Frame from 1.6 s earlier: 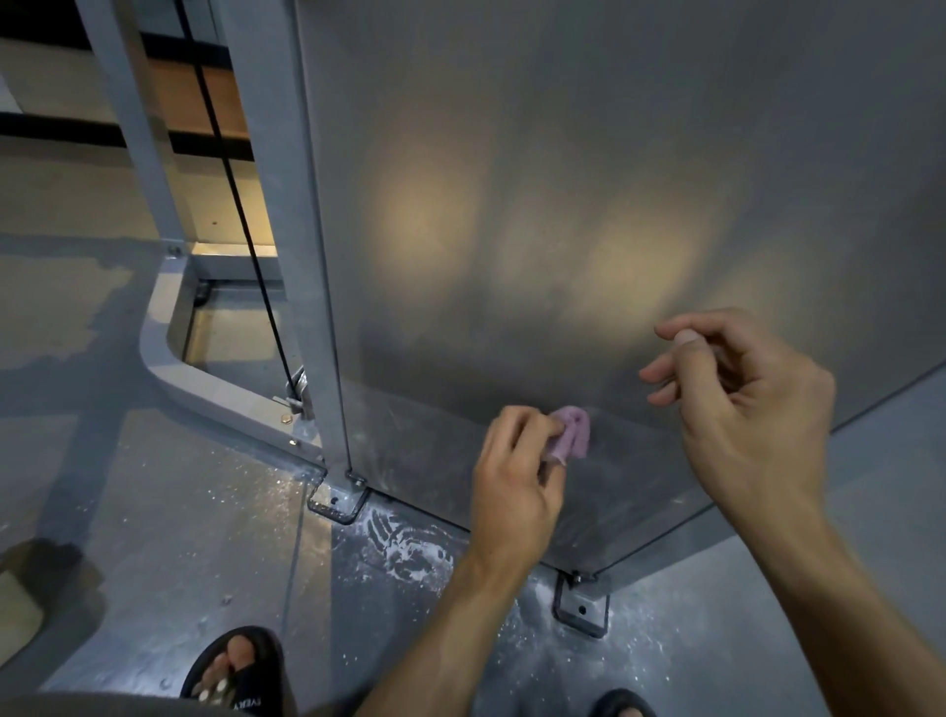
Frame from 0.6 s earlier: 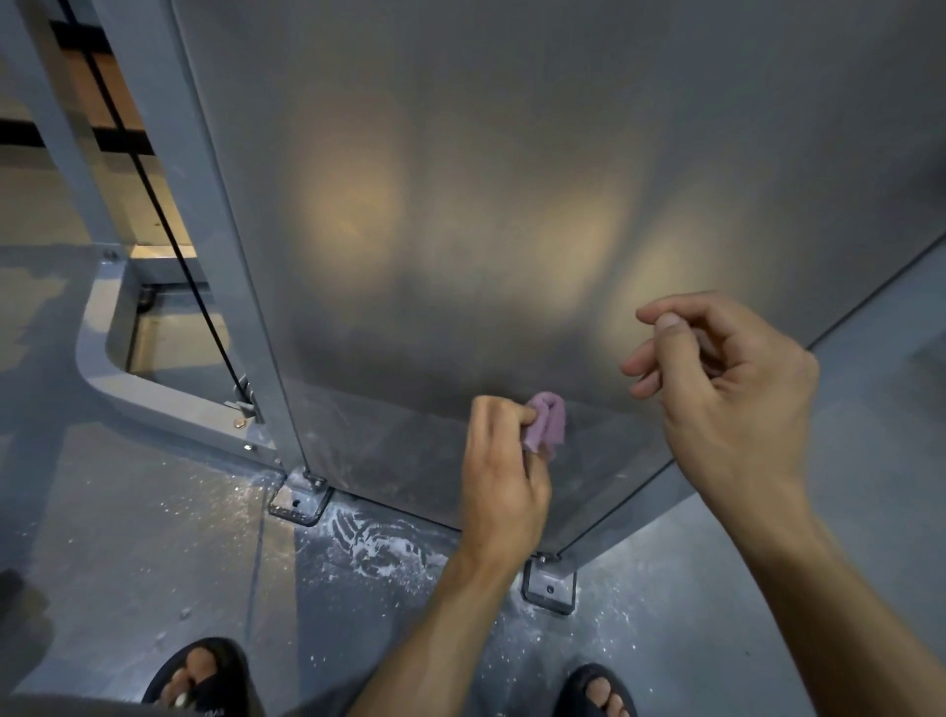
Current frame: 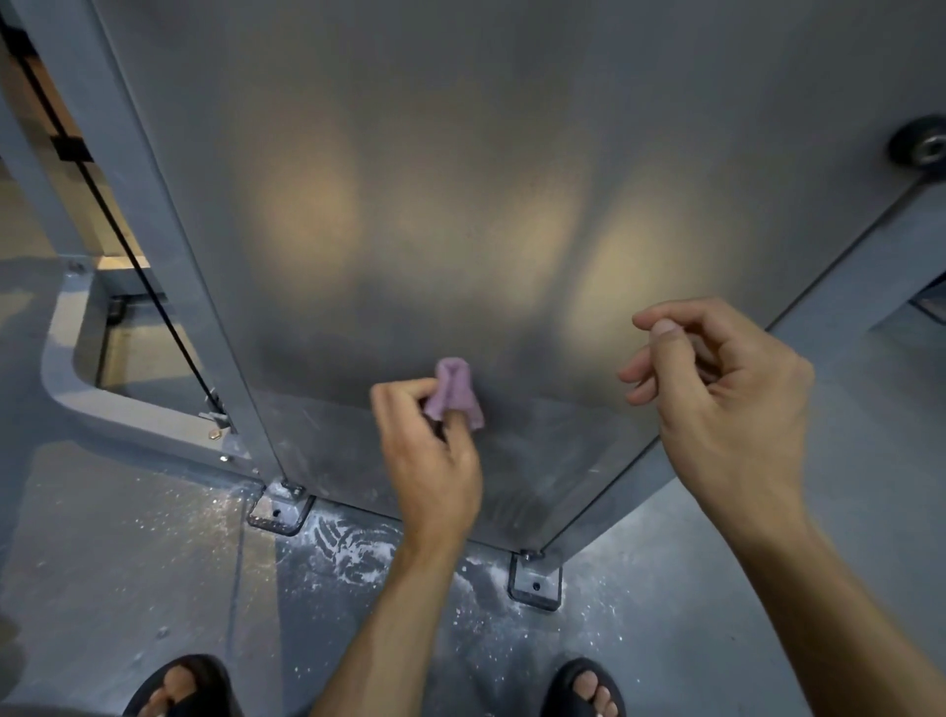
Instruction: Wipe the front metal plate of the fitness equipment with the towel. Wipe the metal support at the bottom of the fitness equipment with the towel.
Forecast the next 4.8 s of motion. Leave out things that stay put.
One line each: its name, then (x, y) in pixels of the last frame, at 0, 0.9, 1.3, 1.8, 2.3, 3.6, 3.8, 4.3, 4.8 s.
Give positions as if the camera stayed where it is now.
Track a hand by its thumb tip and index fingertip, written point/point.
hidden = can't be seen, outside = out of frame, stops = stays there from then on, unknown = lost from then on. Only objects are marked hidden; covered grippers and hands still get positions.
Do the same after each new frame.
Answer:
small purple towel: (454, 392) (555, 412) (602, 444) (633, 445) (644, 463) (516, 561) (518, 602) (562, 577) (615, 455)
left hand: (449, 394)/(444, 397) (522, 442)/(538, 418) (567, 464)/(587, 444) (593, 456)/(616, 442) (613, 469)/(631, 455) (507, 586)/(523, 562) (499, 586)/(519, 573) (539, 500)/(573, 484) (524, 385)/(584, 357)
right hand: (671, 323)/(641, 322) (725, 327)/(692, 328) (734, 331)/(703, 330) (790, 346)/(754, 344) (827, 367)/(790, 363) (553, 561)/(496, 565) (540, 566)/(487, 567) (568, 582)/(557, 572) (622, 457)/(615, 465)

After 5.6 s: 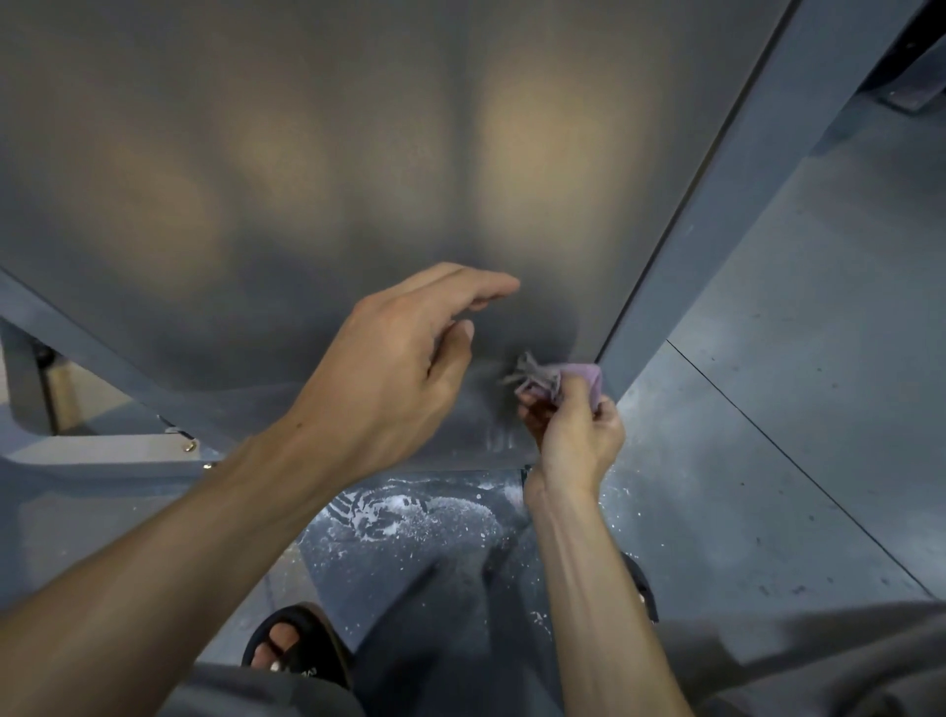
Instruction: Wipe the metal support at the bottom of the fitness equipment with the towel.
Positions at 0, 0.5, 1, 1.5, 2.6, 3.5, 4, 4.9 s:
small purple towel: (562, 381) (558, 402) (557, 411) (583, 375) (537, 375) (351, 396) (282, 398) (205, 396)
left hand: (453, 323)/(506, 284) (468, 332)/(525, 305) (467, 330)/(523, 307) (420, 310)/(483, 280) (186, 340)/(236, 301) (80, 372)/(121, 316) (30, 365)/(81, 309) (19, 368)/(75, 307)
right hand: (554, 383)/(564, 389) (554, 396)/(565, 410) (553, 407)/(567, 428) (566, 376)/(582, 381) (532, 385)/(545, 389) (350, 401)/(368, 401) (279, 410)/(298, 409) (197, 407)/(217, 415)

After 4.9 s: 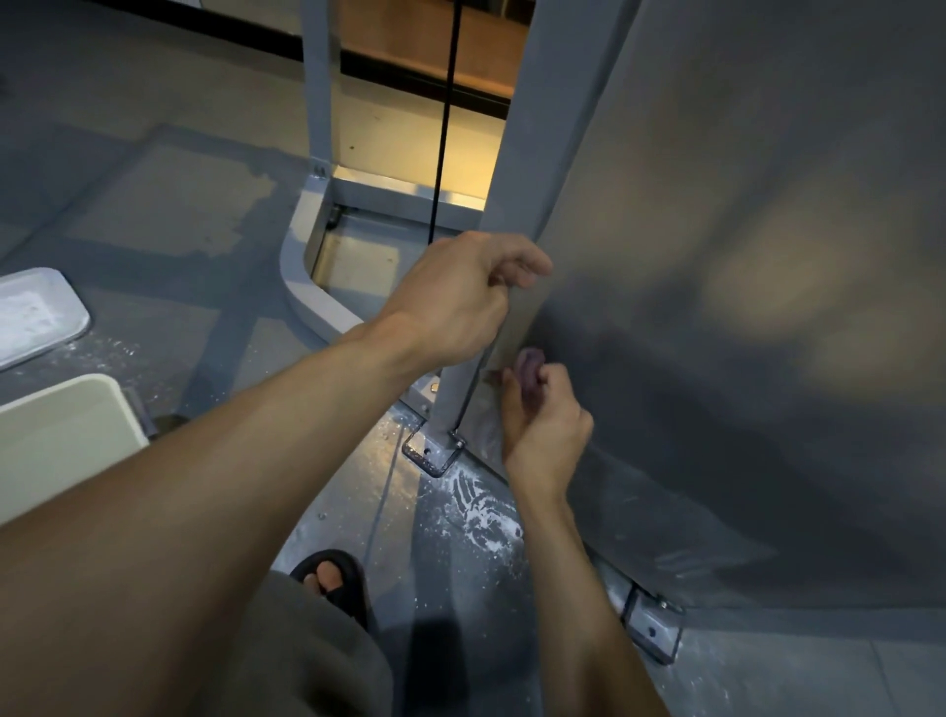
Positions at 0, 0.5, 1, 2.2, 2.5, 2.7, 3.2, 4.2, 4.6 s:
small purple towel: (528, 370) (518, 373) (502, 376) (479, 405) (476, 404) (476, 403) (495, 412) (512, 433) (553, 414)
left hand: (481, 282)/(544, 264) (485, 272)/(543, 261) (480, 274)/(543, 263) (493, 279)/(545, 277) (494, 278)/(546, 278) (490, 280)/(545, 276) (496, 280)/(552, 276) (523, 291)/(568, 293) (548, 300)/(592, 307)
right hand: (513, 372)/(527, 390) (505, 372)/(504, 389) (494, 371)/(490, 375) (476, 404)/(464, 398) (475, 411)/(470, 404) (472, 411)/(465, 406) (499, 417)/(487, 415) (526, 442)/(515, 441) (561, 421)/(541, 420)

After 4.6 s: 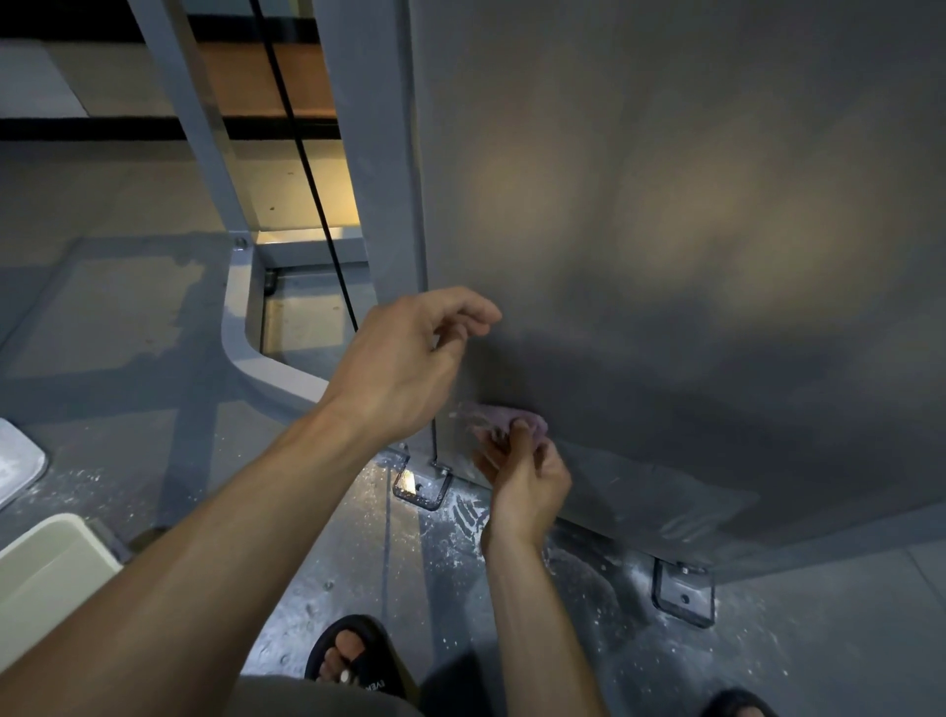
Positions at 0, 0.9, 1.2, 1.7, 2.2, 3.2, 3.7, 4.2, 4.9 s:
small purple towel: (511, 424) (545, 435) (526, 471) (546, 483) (543, 486) (534, 481) (570, 490) (573, 494) (600, 492)
left hand: (455, 324)/(498, 318) (481, 358)/(523, 343) (495, 362)/(538, 348) (519, 364)/(557, 356) (523, 361)/(561, 358) (531, 358)/(562, 360) (564, 361)/(584, 362) (583, 369)/(604, 371) (587, 370)/(611, 376)
right hand: (521, 429)/(502, 433) (560, 439)/(541, 446) (535, 462)/(522, 468) (562, 479)/(549, 483) (549, 489)/(545, 489) (542, 479)/(533, 485) (596, 485)/(574, 496) (594, 496)/(579, 500) (626, 490)/(604, 496)

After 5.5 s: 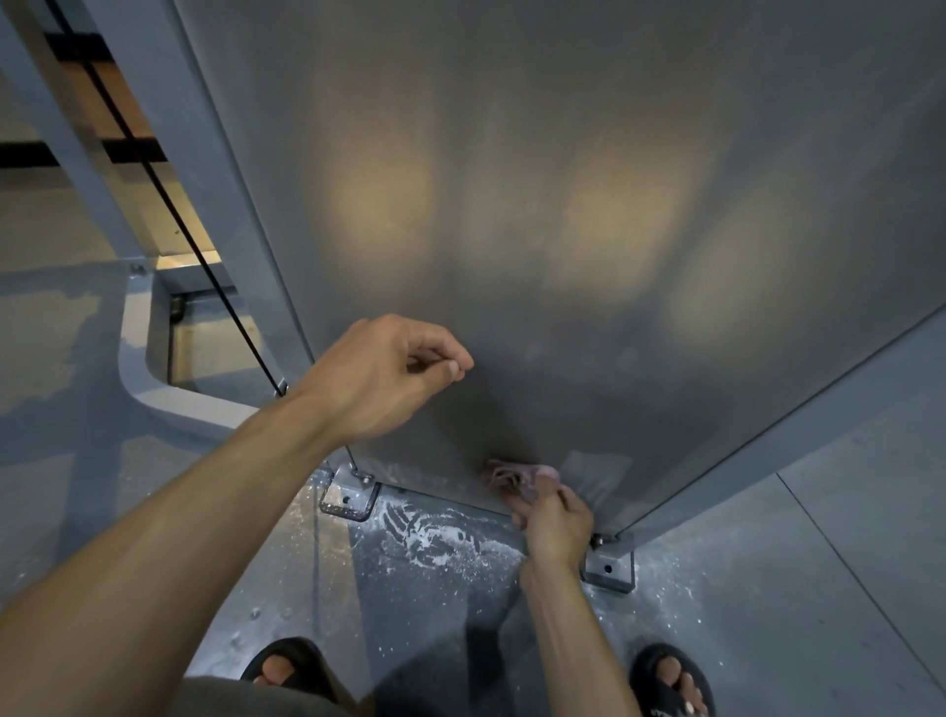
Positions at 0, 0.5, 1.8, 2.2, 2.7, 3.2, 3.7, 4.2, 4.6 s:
small purple towel: (523, 478) (527, 487) (594, 446) (573, 492) (582, 497) (578, 501) (638, 550) (630, 514) (620, 522)
left hand: (456, 364)/(473, 367) (488, 376)/(505, 373) (513, 383)/(529, 382) (522, 387)/(541, 386) (545, 407)/(564, 396) (586, 448)/(602, 423) (613, 478)/(629, 447) (631, 492)/(643, 457) (625, 491)/(635, 459)
right hand: (542, 472)/(524, 482) (554, 481)/(532, 490) (631, 448)/(606, 460) (596, 490)/(579, 496) (608, 492)/(588, 501) (600, 497)/(582, 504) (655, 534)/(633, 552) (646, 515)/(640, 521) (626, 524)/(629, 528)

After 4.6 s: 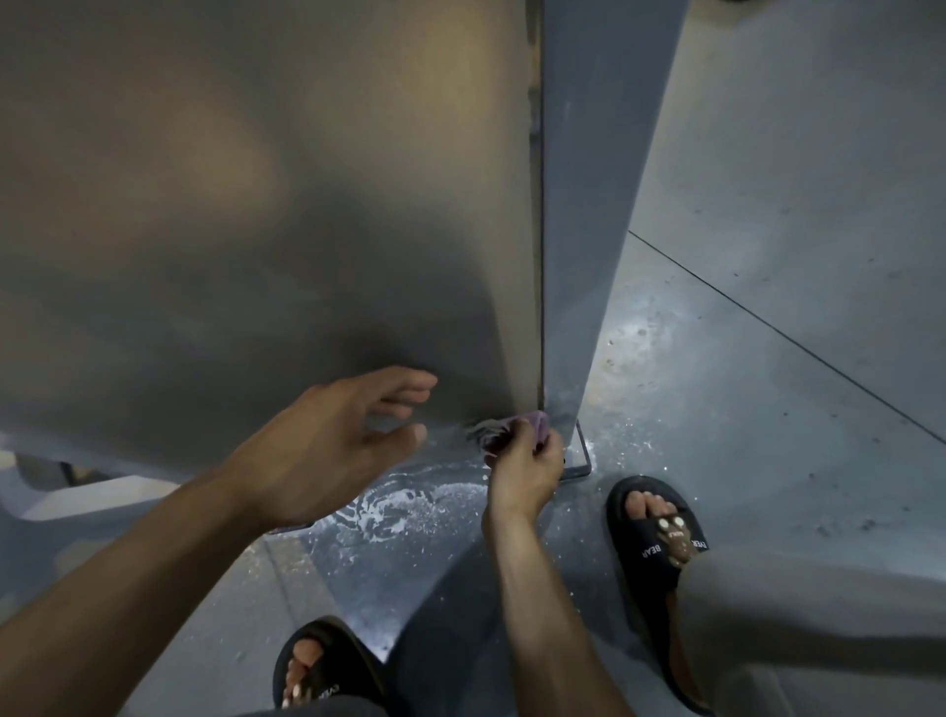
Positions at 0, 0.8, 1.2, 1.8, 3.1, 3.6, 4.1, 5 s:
small purple towel: (513, 430) (517, 441) (514, 472) (520, 463) (482, 447) (479, 454) (457, 448) (442, 452)
left hand: (428, 425)/(439, 380) (428, 420)/(439, 380) (425, 421)/(437, 383) (423, 425)/(437, 386) (417, 420)/(428, 381) (390, 425)/(406, 382) stops
right hand: (523, 428)/(521, 433) (520, 449)/(520, 443) (516, 476)/(509, 475) (512, 467)/(513, 461) (496, 445)/(479, 446) (493, 442)/(475, 455) (471, 440)/(459, 450) (461, 447)/(444, 450)

